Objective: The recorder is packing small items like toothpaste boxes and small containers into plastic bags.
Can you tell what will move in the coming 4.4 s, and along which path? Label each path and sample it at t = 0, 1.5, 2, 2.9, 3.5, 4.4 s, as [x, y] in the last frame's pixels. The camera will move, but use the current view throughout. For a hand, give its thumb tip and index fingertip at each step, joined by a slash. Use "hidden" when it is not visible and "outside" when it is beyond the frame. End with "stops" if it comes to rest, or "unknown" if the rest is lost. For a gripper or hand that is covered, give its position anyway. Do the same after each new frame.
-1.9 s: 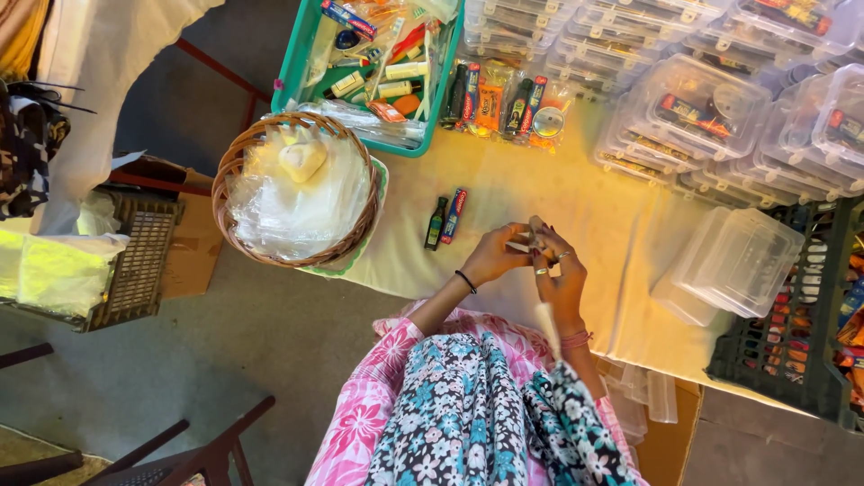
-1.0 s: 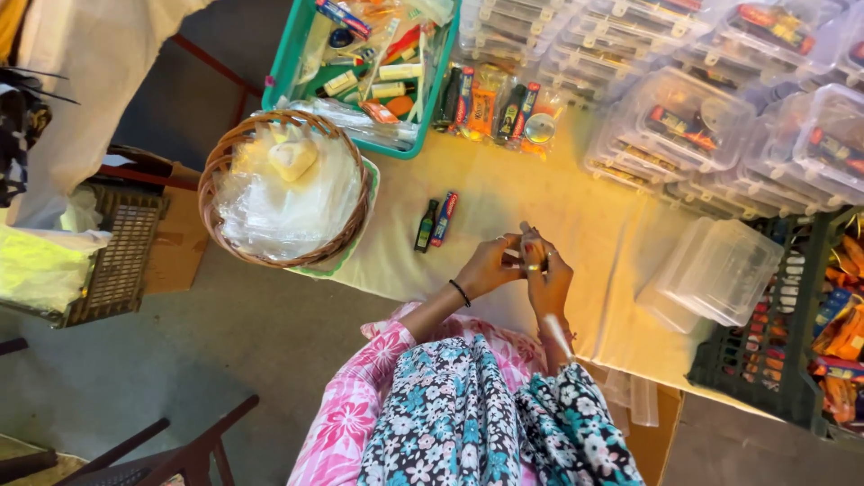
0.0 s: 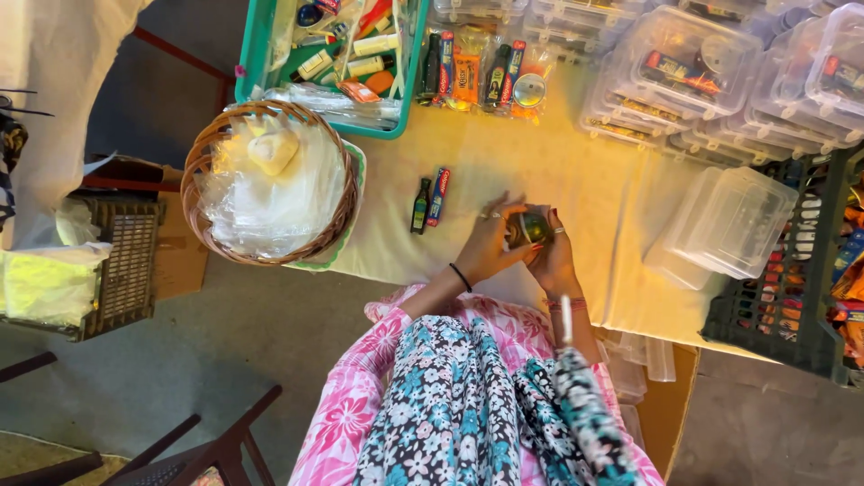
small round clear container: [532, 227] [517, 216] [507, 216] [516, 217] [522, 241] [513, 239]
brown cloth scrap: [518, 232] [519, 207] [513, 228] [521, 205] [529, 225] [528, 240]
left hand: [529, 248]/[523, 210] [520, 224]/[517, 230] [499, 200]/[500, 240] [518, 217]/[515, 232] [531, 257]/[510, 241] [523, 255]/[514, 219]
right hand: [550, 210]/[533, 208] [535, 227]/[527, 207] [516, 240]/[521, 215] [534, 224]/[529, 211] [535, 228]/[521, 227] [529, 220]/[527, 243]

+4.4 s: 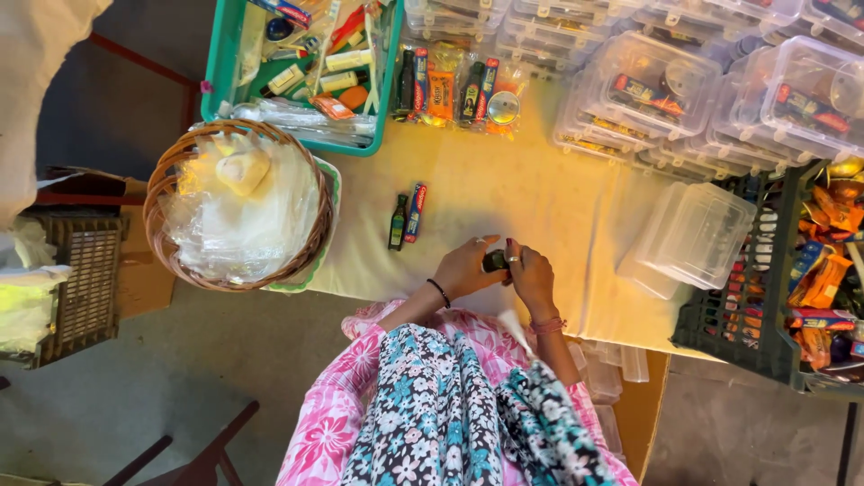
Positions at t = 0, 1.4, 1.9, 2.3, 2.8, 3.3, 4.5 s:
small round clear container: [495, 259] [436, 213] stops
brown cloth scrap: [510, 262] [597, 231] stops
left hand: [505, 275]/[495, 238] [269, 194]/[238, 190] [275, 194]/[260, 195] [175, 178]/[164, 176] [202, 197]/[171, 192] [195, 193]/[197, 201] [179, 192]/[186, 190]
right hand: [510, 240]/[509, 261] [554, 259]/[552, 247] [531, 253]/[512, 254] stops

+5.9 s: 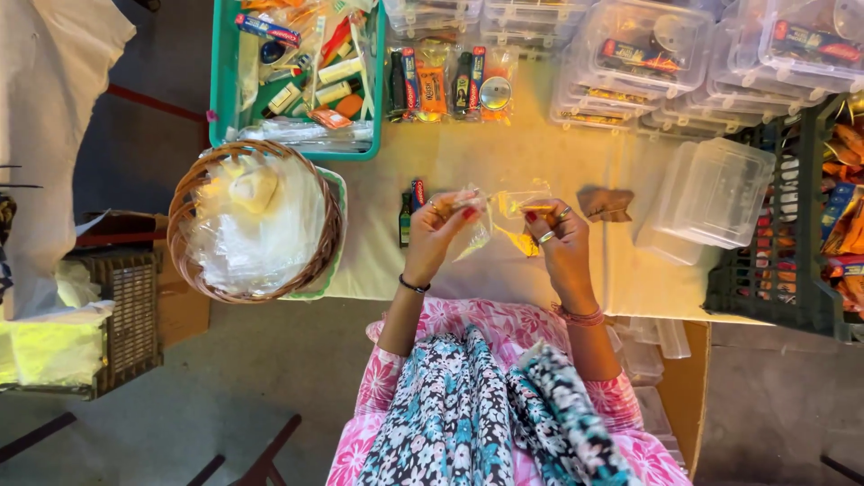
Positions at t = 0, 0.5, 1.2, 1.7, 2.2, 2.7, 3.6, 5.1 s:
small dark green bottle: [405, 220] [405, 220] [405, 220] [405, 220] [405, 220] [415, 218] [586, 181] [511, 225]
small clear plastic bag: [497, 219] [475, 239] [483, 236] [483, 252] hidden hidden [508, 191] [518, 224]
left hand: [466, 211]/[469, 194] [461, 205]/[466, 207] [459, 213]/[447, 199] [479, 264]/[483, 260] [493, 291]/[490, 284] [494, 269]/[494, 269] [501, 200]/[507, 195] [502, 232]/[508, 228]
right hand: [533, 214]/[529, 213] [501, 236]/[516, 204] [524, 240]/[517, 232] [480, 224]/[473, 209] [419, 236]/[393, 216] [434, 226]/[426, 216] [605, 186]/[632, 170] [536, 211]/[538, 204]

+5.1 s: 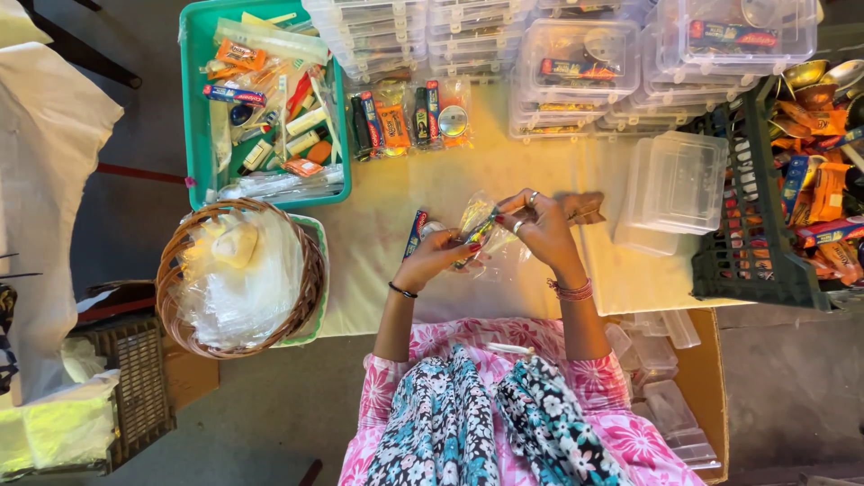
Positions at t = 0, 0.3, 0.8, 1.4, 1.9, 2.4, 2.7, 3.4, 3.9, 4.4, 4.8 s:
small dark green bottle: [475, 238] [477, 235] [465, 255] [452, 257] [447, 243] [425, 240] [372, 235] [354, 238] [367, 240] [371, 237] [372, 246]
small clear plastic bag: [486, 235] [487, 232] [492, 253] [479, 245] [477, 223] [442, 209] [361, 206] [346, 209] [354, 198] stops
left hand: [472, 245]/[479, 240] [471, 250]/[478, 241] [473, 242]/[486, 236] [469, 246]/[476, 242] [453, 226]/[464, 214] [425, 220]/[426, 207] [369, 209]/[367, 198] [349, 213]/[349, 203] [363, 211]/[366, 202] [365, 209]/[368, 199] [367, 216]/[370, 206]
right hand: [499, 220]/[501, 213] [500, 220]/[505, 213] [496, 222]/[496, 222] [499, 231]/[504, 232] [520, 217]/[513, 196] [491, 237]/[483, 241] [506, 220]/[495, 217] [398, 265]/[404, 206] [405, 311]/[411, 249] [458, 379]/[464, 324] [408, 352]/[411, 300]

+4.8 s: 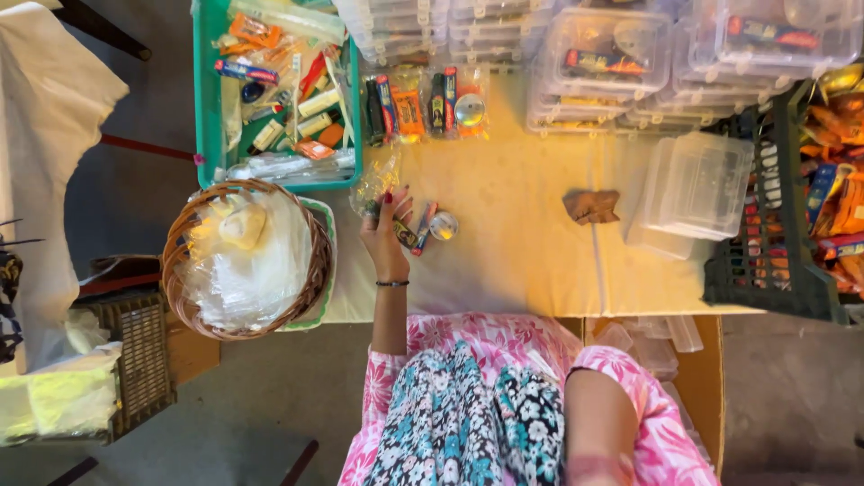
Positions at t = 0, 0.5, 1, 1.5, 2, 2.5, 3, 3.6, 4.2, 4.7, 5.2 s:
small dark green bottle: [397, 228] [365, 240] [388, 234] [418, 222] [434, 238] [441, 240] [456, 257] stops
blue and red toothpaste box: [424, 228] [428, 241] [420, 250] [484, 204] [517, 185] [531, 179] [516, 191] [504, 205] stops
small clear plastic bag: [378, 185] [349, 207] [371, 202] [406, 204] [443, 206] [452, 223] [485, 248] [487, 247] [480, 246] [485, 248] [491, 249]
left hand: [387, 199]/[390, 189] [350, 212]/[351, 202] [376, 209]/[379, 200] [407, 201]/[412, 189] [439, 209]/[448, 199] [452, 216]/[460, 208] [482, 249]/[490, 235] [482, 241]/[487, 244] stops
right hand: [421, 338]/[428, 286] [425, 263]/[423, 220] [429, 262]/[412, 244] [480, 209]/[493, 191] [526, 176]/[545, 152] [543, 174]/[562, 145] [523, 182]/[541, 149] [516, 199]/[523, 164] [521, 190]/[531, 176] [524, 205]/[535, 171] [517, 200]/[529, 179]

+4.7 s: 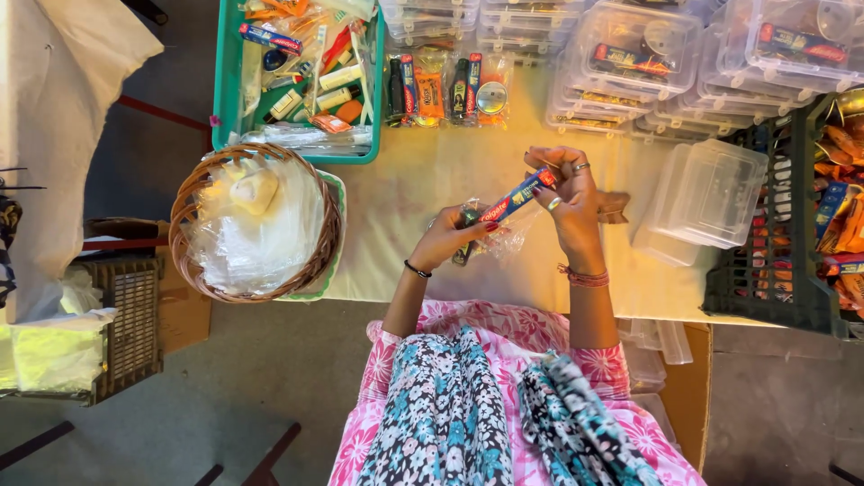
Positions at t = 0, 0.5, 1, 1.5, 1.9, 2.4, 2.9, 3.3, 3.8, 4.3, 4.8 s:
small round clear container: [430, 215] [430, 215] [430, 215] [430, 215] [430, 215] [430, 215] [430, 215] [430, 215] [430, 216] [432, 216] [452, 226]
small dark green bottle: [464, 240] [465, 242] [464, 246] [457, 242] [458, 241] [458, 228] [498, 218] [461, 207] [459, 226] [453, 221] [461, 209]
blue and red toothpaste box: [517, 197] [516, 194] [494, 220] [474, 245] [476, 241] [473, 223] [506, 216] [473, 206] [472, 225] [466, 222] [473, 218]
small clear plastic bag: [493, 232] [498, 234] [488, 234] [473, 233] [483, 232] [479, 211] [519, 209] [486, 210] [478, 227] [474, 222] [477, 215]
left hand: [490, 225]/[494, 223] [487, 225]/[495, 226] [488, 220]/[495, 226] [476, 207]/[490, 208] [483, 225]/[488, 218] [472, 207]/[478, 193] [397, 217]/[406, 210] [399, 226]/[396, 223] [436, 237]/[413, 227] [435, 236]/[415, 226] [464, 233]/[447, 223]
right hand: [537, 191]/[552, 157] [530, 186]/[545, 166] [505, 203]/[510, 187] [491, 219]/[489, 203] [501, 210]/[505, 205] [506, 203]/[507, 188] [528, 220]/[524, 212] [508, 201]/[501, 197] [496, 214]/[495, 214] [512, 219]/[511, 205] [481, 230]/[473, 208]

